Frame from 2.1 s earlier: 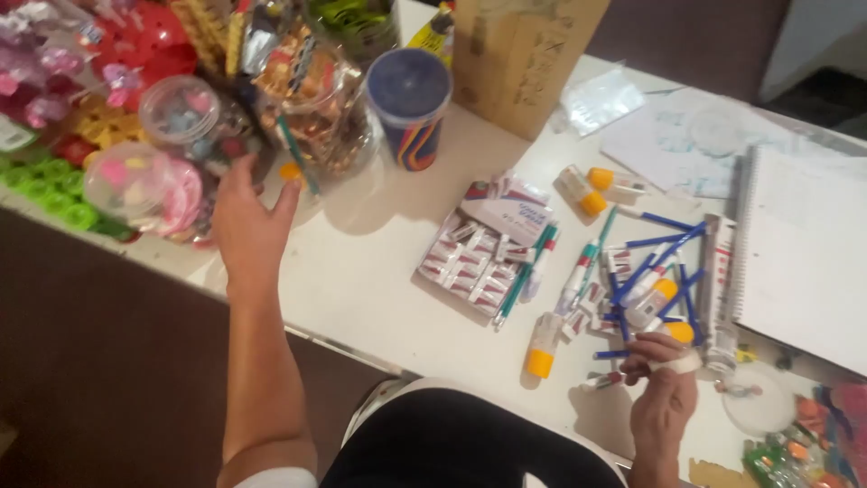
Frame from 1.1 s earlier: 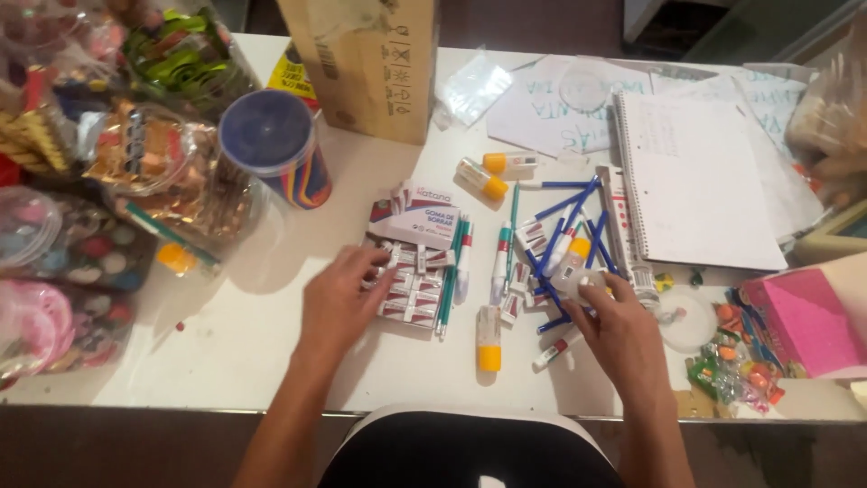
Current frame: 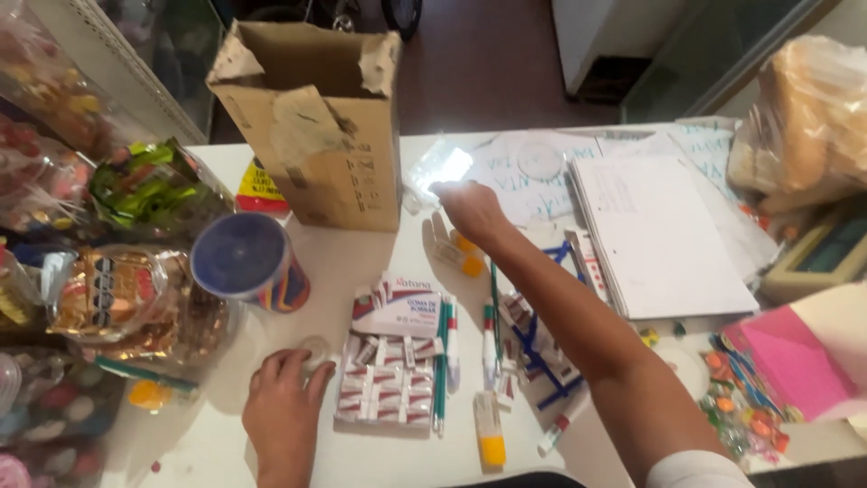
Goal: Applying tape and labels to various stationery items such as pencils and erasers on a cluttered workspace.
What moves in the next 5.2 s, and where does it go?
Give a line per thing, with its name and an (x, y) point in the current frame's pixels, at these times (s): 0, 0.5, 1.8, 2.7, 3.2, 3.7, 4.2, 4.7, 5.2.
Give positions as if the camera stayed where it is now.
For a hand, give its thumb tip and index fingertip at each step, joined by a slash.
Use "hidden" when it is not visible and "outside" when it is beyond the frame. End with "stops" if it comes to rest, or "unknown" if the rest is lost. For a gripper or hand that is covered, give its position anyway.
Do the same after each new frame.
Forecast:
small clear plastic bag: hidden (438, 177) (480, 432) (481, 439) (479, 416) (460, 386) (421, 373) (406, 379) (404, 383)
left hand: (326, 370)/(306, 354) (323, 362)/(305, 353) (464, 442)/(465, 440) (449, 427)/(453, 452) (449, 432)/(453, 420) (465, 397)/(462, 391) (420, 388)/(413, 385) (389, 377)/(384, 380) (380, 381)/(397, 356)
right hand: (440, 191)/(441, 209) (434, 189)/(427, 190) (496, 447)/(493, 414) (512, 430)/(507, 457) (512, 412)/(504, 420) (470, 393)/(467, 378) (471, 368)/(468, 355) (451, 409)/(444, 411) (461, 415)/(444, 424)

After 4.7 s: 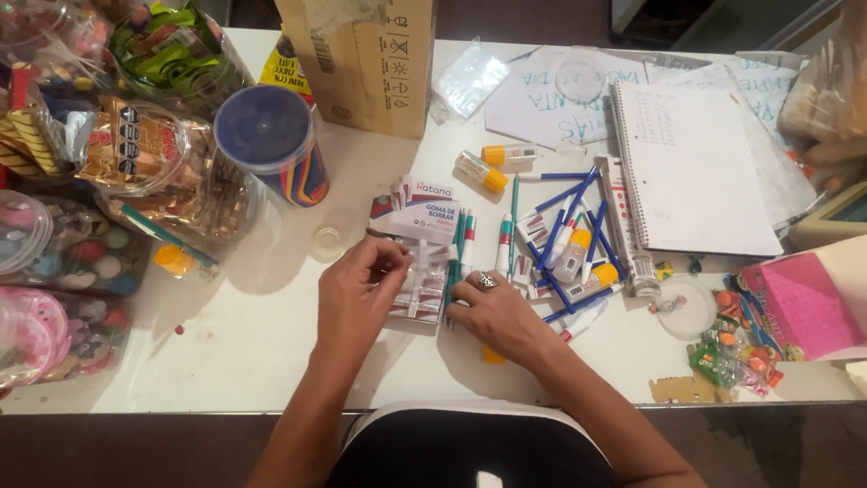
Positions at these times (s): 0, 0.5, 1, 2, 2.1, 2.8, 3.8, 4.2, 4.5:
small clear plastic bag: (421, 264) (420, 267) (430, 270) (435, 283) (423, 282) (407, 283) (429, 287) (436, 284) (421, 272)
teal pencil with white eraser: (454, 268) (456, 274) (530, 359) (450, 347) (435, 336) (405, 327) (428, 343) (455, 328) (430, 305)
small white and maroon eraser: (444, 255) (444, 255) (444, 255) (444, 255) (444, 255) (439, 260) (443, 287) hidden hidden
left hand: (405, 261)/(400, 262) (396, 262)/(415, 241) (432, 279)/(429, 244) (435, 293)/(443, 256) (418, 287)/(420, 249) (397, 286)/(407, 247) (424, 304)/(435, 261) (435, 305)/(443, 256) (419, 291)/(420, 239)
right hand: (459, 311)/(452, 312) (468, 317)/(451, 322) (611, 453)/(546, 384) (476, 337)/(468, 331) (476, 305)/(470, 296) (460, 271)/(447, 257) (448, 305)/(455, 304) (451, 271)/(453, 272) (460, 284)/(457, 270)

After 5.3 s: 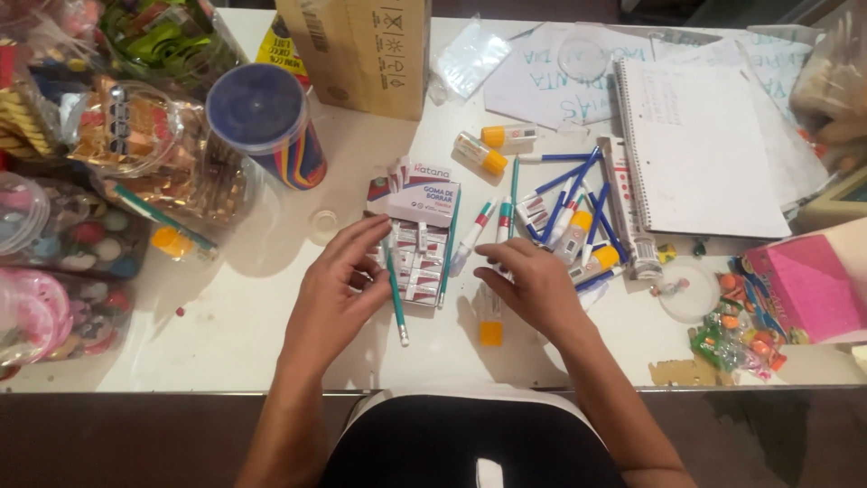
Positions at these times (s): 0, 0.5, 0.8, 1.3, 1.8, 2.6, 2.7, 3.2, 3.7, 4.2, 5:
small clear plastic bag: (390, 255) (405, 272) (434, 290) (423, 283) (417, 295) (426, 294) (429, 292) (440, 277) (448, 276) (440, 281) (448, 283)
teal pencil with white eraser: (396, 293) (376, 317) (393, 302) (404, 259) (400, 257) (419, 271) (422, 268) (408, 257) (420, 265) (403, 297) (398, 310)
small white and maroon eraser: hidden (408, 270) (412, 278) (417, 290) (412, 311) hidden hidden hidden hidden hidden hidden
left hand: (383, 278)/(389, 224) (375, 292)/(406, 249) (396, 281)/(426, 245) (399, 254)/(416, 250) (400, 242)/(410, 242) (424, 254)/(424, 248) (423, 248)/(423, 245) (403, 239)/(397, 238) (425, 258)/(417, 244) (419, 308)/(424, 278) (443, 288)/(446, 278)
right hand: (485, 269)/(476, 251) (425, 307)/(421, 226) (436, 299)/(426, 291) (450, 278)/(434, 273) (445, 278)/(431, 256) (443, 289)/(426, 265) (445, 284)/(429, 263) (456, 267)/(449, 248) (455, 267)/(448, 243) (459, 273)/(448, 251) (459, 271)/(448, 250)

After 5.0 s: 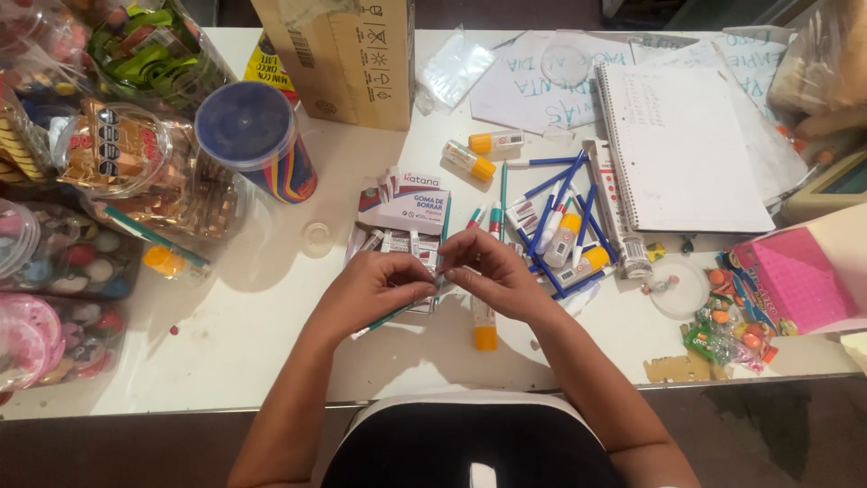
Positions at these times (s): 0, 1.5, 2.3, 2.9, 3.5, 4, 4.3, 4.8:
small clear plastic bag: (439, 286) (458, 258) (469, 264) (469, 264) (473, 262) (471, 258) (474, 251) (470, 246)
teal pencil with white eraser: (390, 314) (439, 282) (458, 294) (463, 299) (466, 298) stops
glue bottle with yellow cap: (485, 323) (527, 283) (518, 280) (506, 268) (490, 273) (481, 263) (480, 266) (477, 259)
left hand: (434, 291)/(437, 282) (436, 261)/(459, 250) (470, 272)/(486, 246) (468, 279)/(485, 246) (466, 277)/(486, 245) (464, 268)/(482, 234) (469, 279)/(490, 238) (479, 303)/(497, 275)
right hand: (449, 274)/(437, 254) (520, 300)/(540, 269) (515, 303)/(545, 273) (503, 283)/(528, 254) (485, 284)/(490, 261) (478, 287)/(478, 253) (472, 293)/(485, 252) (474, 300)/(489, 253)

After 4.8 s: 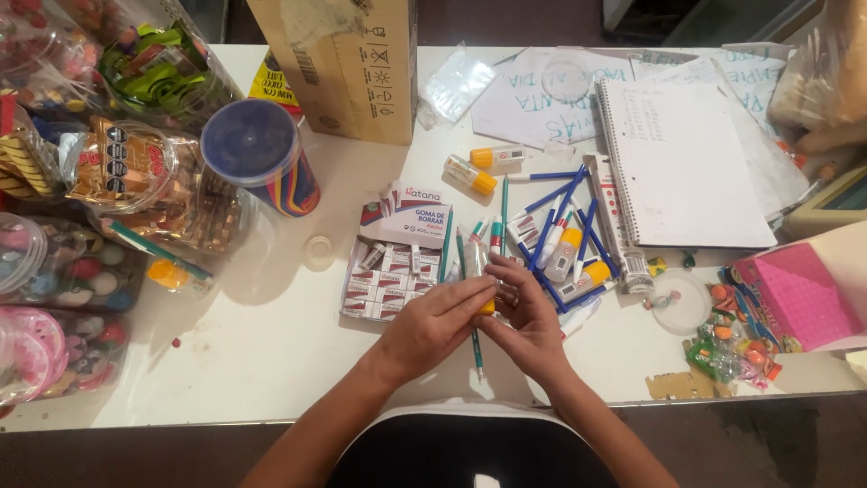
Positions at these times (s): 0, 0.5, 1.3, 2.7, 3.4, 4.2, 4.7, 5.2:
small clear plastic bag: (471, 262) (471, 262) (464, 301) (472, 303) (471, 306) (467, 304) stops
teal pencil with white eraser: (471, 312) (477, 321) (477, 290) (468, 282) (472, 286) (467, 289) (459, 287) (456, 285)
glue bottle with yellow cap: (478, 275) (477, 269) (474, 285) (479, 302) (478, 306) (474, 304) stops
left hand: (481, 318)/(498, 291) (481, 318)/(500, 298) (455, 289)/(463, 257) (470, 307)/(476, 295) (467, 314)/(477, 302) (474, 321)/(467, 296) (467, 321)/(445, 293) (327, 262)/(317, 237)
right hand: (475, 316)/(491, 268) (477, 312)/(493, 277) (475, 316)/(483, 256) (485, 319)/(477, 300) (491, 320)/(482, 322) (485, 315)/(479, 320) (482, 314)/(478, 300) (478, 320)/(481, 282)

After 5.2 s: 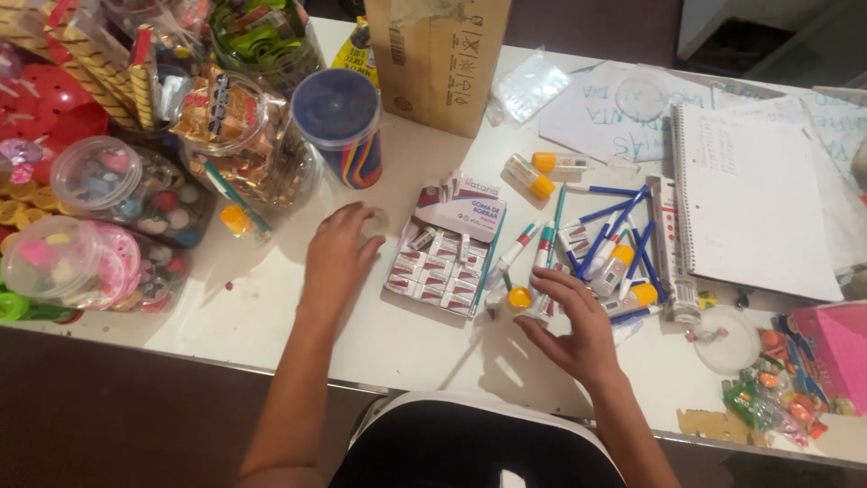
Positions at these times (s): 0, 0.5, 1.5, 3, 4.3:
clear tape roll: (374, 224) (364, 242) (568, 412) outside outside
left hand: (381, 236)/(375, 211) (376, 259)/(370, 247) (557, 445)/(552, 402) outside outside/(544, 475)
right hand: (521, 317)/(533, 280) (566, 330)/(590, 294) (586, 422)/(576, 413) outside outside

